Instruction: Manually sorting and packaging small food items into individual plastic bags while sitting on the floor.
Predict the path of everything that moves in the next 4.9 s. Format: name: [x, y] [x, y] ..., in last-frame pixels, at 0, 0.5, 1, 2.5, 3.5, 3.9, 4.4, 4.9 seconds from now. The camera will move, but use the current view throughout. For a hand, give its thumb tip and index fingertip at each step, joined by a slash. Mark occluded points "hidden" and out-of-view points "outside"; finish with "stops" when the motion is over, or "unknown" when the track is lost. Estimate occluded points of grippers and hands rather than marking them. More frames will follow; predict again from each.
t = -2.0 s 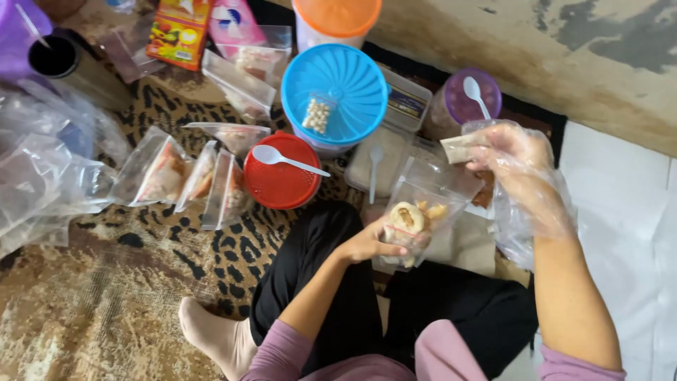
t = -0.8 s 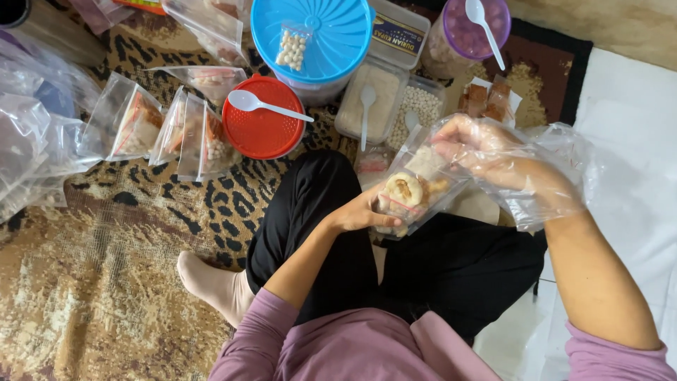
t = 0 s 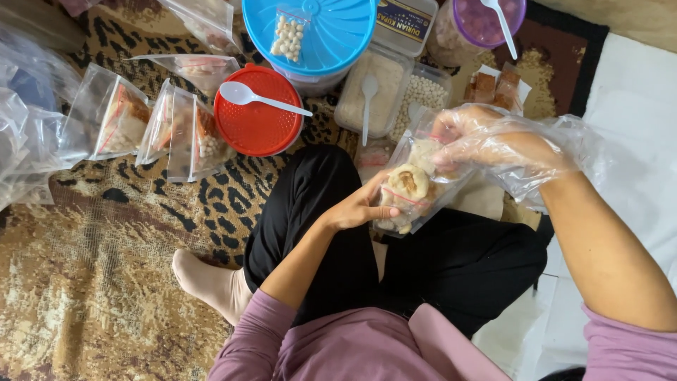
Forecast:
clear zip pouch of food: [417, 181] [415, 184] [416, 189] [416, 190] [417, 196] [412, 197] [410, 176] [392, 189]
small sachet of beige powder: [423, 155] [418, 159] [419, 173] hidden hidden hidden hidden hidden
left hand: [404, 216]/[412, 172] [400, 213]/[408, 174] [400, 218]/[407, 188] [404, 212]/[415, 172] [406, 218]/[414, 175] [405, 224]/[411, 186] [404, 198]/[408, 171] [404, 194]/[406, 155]
right hand: [434, 167]/[438, 146] [433, 173]/[419, 145] [425, 195]/[412, 174] [418, 187]/[416, 184] [430, 158]/[433, 157] [422, 158]/[423, 151] [428, 12]/[428, 15] [276, 44]/outside

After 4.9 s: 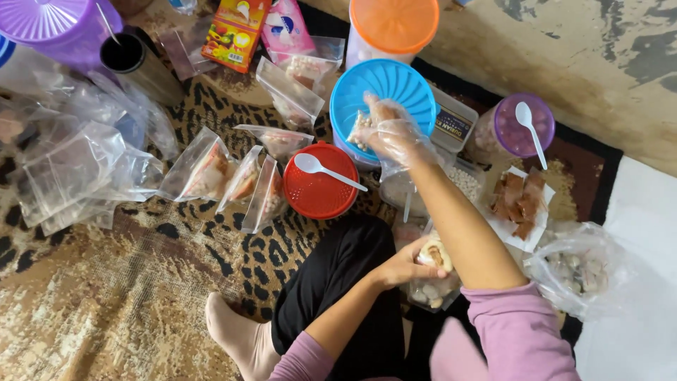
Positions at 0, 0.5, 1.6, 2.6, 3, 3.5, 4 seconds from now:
clear zip pouch of food: [435, 271] [451, 256] [450, 276] [447, 275] stops
small sachet of white round snacks: [361, 130] [429, 150] [478, 282] [467, 291] stops
left hand: [447, 278]/[450, 241] [444, 279]/[446, 243] [453, 292]/[457, 255] [437, 255]/[453, 251] [434, 253]/[449, 250] stops
right hand: [355, 136]/[368, 97] [430, 146]/[435, 130] [483, 273]/[478, 269] [465, 286]/[452, 271] [465, 287]/[453, 286] [459, 271]/[458, 270] [469, 267]/[463, 270]

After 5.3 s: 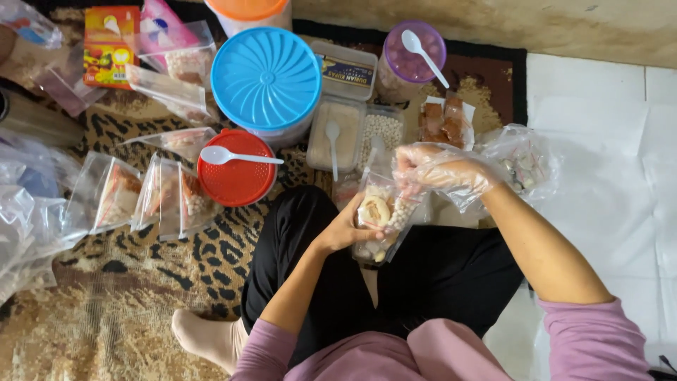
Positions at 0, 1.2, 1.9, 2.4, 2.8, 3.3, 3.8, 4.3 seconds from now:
clear zip pouch of food: [383, 212] [370, 192] [372, 192] [373, 192] [372, 197] [374, 198] [374, 201] [379, 208]
small sachet of white round snacks: [400, 214] [383, 183] [385, 184] [386, 183] [387, 187] [389, 197] [390, 198] [394, 206]
small sachet of red chili powder: hidden hidden hidden [460, 150] [459, 165] [454, 189] [445, 192] [456, 184]
left hand: [388, 243]/[384, 197] [377, 205]/[365, 183] [379, 206]/[367, 184] [381, 207]/[369, 184] [385, 217]/[369, 185] [386, 227]/[371, 192] [386, 229]/[369, 192] [389, 234]/[375, 192]
right hand: [394, 183]/[408, 177] [446, 151]/[447, 131] [445, 155]/[459, 129] [460, 155]/[462, 144] [466, 171]/[466, 157] [448, 198]/[454, 185] [448, 199]/[441, 189] [448, 190]/[472, 173]

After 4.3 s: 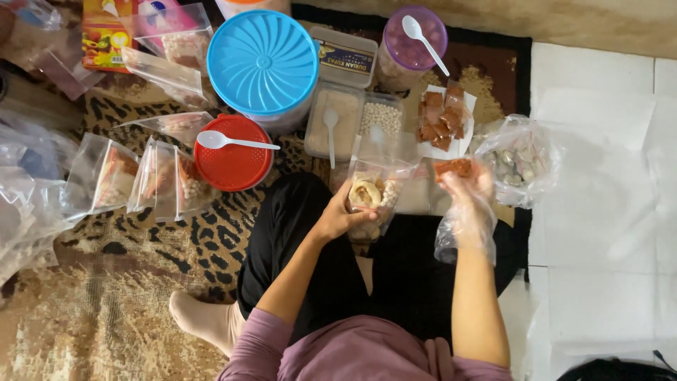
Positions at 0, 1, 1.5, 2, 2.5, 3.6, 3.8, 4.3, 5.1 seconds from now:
clear zip pouch of food: [376, 193] [385, 203] [403, 201] [415, 192] [408, 204] [375, 190] [370, 194] [373, 195] [366, 192]
small sachet of white round snacks: [390, 192] [402, 211] [423, 214] [433, 208] [433, 218] [392, 197] [386, 205] [389, 208] [384, 203]
small sachet of red chili powder: [454, 169] [390, 193] [441, 193] [452, 164] [468, 158] [392, 166] [387, 185] [388, 190] [380, 186]
left hand: [385, 219]/[372, 178] [394, 238]/[390, 191] [395, 236]/[402, 192] [397, 227]/[409, 173] [396, 235]/[408, 183] [372, 214]/[374, 173] [371, 227]/[373, 188] [371, 223]/[372, 184] [371, 220]/[372, 177]
right hand: [445, 175]/[470, 159] [389, 182]/[388, 181] [419, 180]/[450, 194] [472, 171]/[465, 151] [483, 187]/[462, 151] [412, 174]/[391, 150] [389, 189]/[370, 177] [390, 185]/[371, 174] [388, 178]/[400, 168]

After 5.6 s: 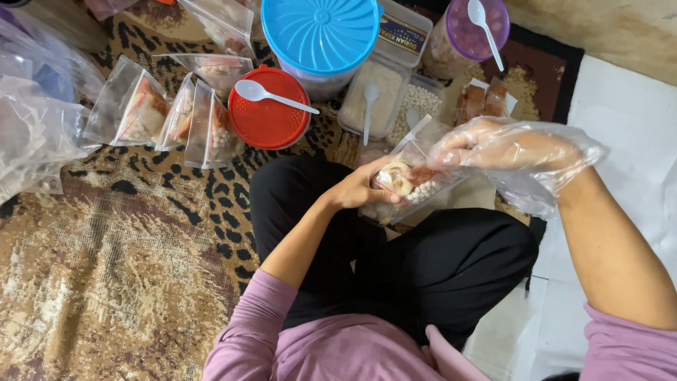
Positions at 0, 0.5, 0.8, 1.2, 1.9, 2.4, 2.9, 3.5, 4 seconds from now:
clear zip pouch of food: [410, 175] [405, 175] [402, 176] [400, 179] [399, 177] [403, 161] [402, 161] [399, 165] [403, 167]
small sachet of white round snacks: [423, 192] [421, 191] [419, 193] [414, 196] [415, 191] [418, 172] [415, 173] [412, 177] [413, 178]
small sachet of red chili powder: [422, 174] [409, 179] [403, 182] [399, 184] [393, 182] [395, 162] [391, 159] [389, 164] [393, 171]
left hand: [400, 201]/[411, 165] [405, 207]/[413, 165] [403, 206]/[410, 163] [401, 207]/[408, 165] [403, 206]/[406, 159] [415, 176]/[407, 155] [414, 173]/[411, 154] [411, 176]/[405, 160] [409, 163]/[409, 160]
right hand: [443, 160]/[431, 167] [423, 170]/[412, 171] [416, 168]/[417, 173] [426, 184]/[419, 174] [403, 184]/[412, 179] [421, 143]/[422, 151] [439, 126]/[436, 145] [420, 159]/[423, 167] [417, 139]/[409, 150]

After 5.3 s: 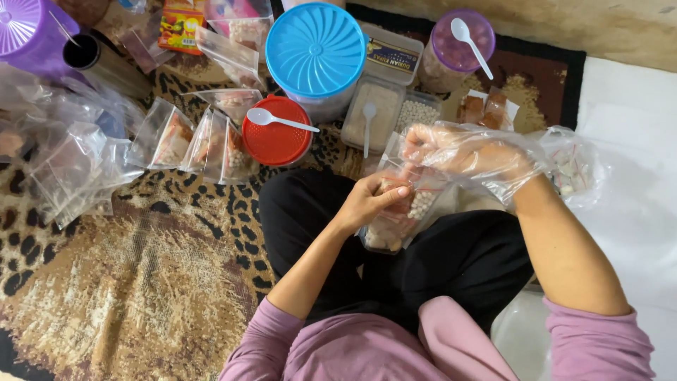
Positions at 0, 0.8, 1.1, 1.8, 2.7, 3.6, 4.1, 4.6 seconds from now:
clear zip pouch of food: [405, 198] [404, 209] [404, 216] [400, 213] [404, 210] [402, 215] stops
small sachet of white round snacks: [421, 204] [419, 214] [419, 222] [415, 217] [419, 213] [413, 225] stops
small sachet of red chili powder: [398, 201] [397, 208] [397, 215] [392, 215] [392, 212] [386, 221] stops
left hand: [414, 192]/[411, 185] [416, 200]/[415, 198] [410, 203]/[412, 199] [406, 192]/[401, 205] [398, 181]/[409, 185] [387, 195]/[393, 200] [394, 188]/[401, 193] [396, 186]/[403, 189]
right hand: [405, 149]/[412, 156] [399, 149]/[406, 160] [398, 162]/[395, 158] [418, 184]/[429, 187] [424, 180]/[426, 177] [422, 196]/[425, 203] [426, 188]/[431, 202] [413, 193]/[416, 197]

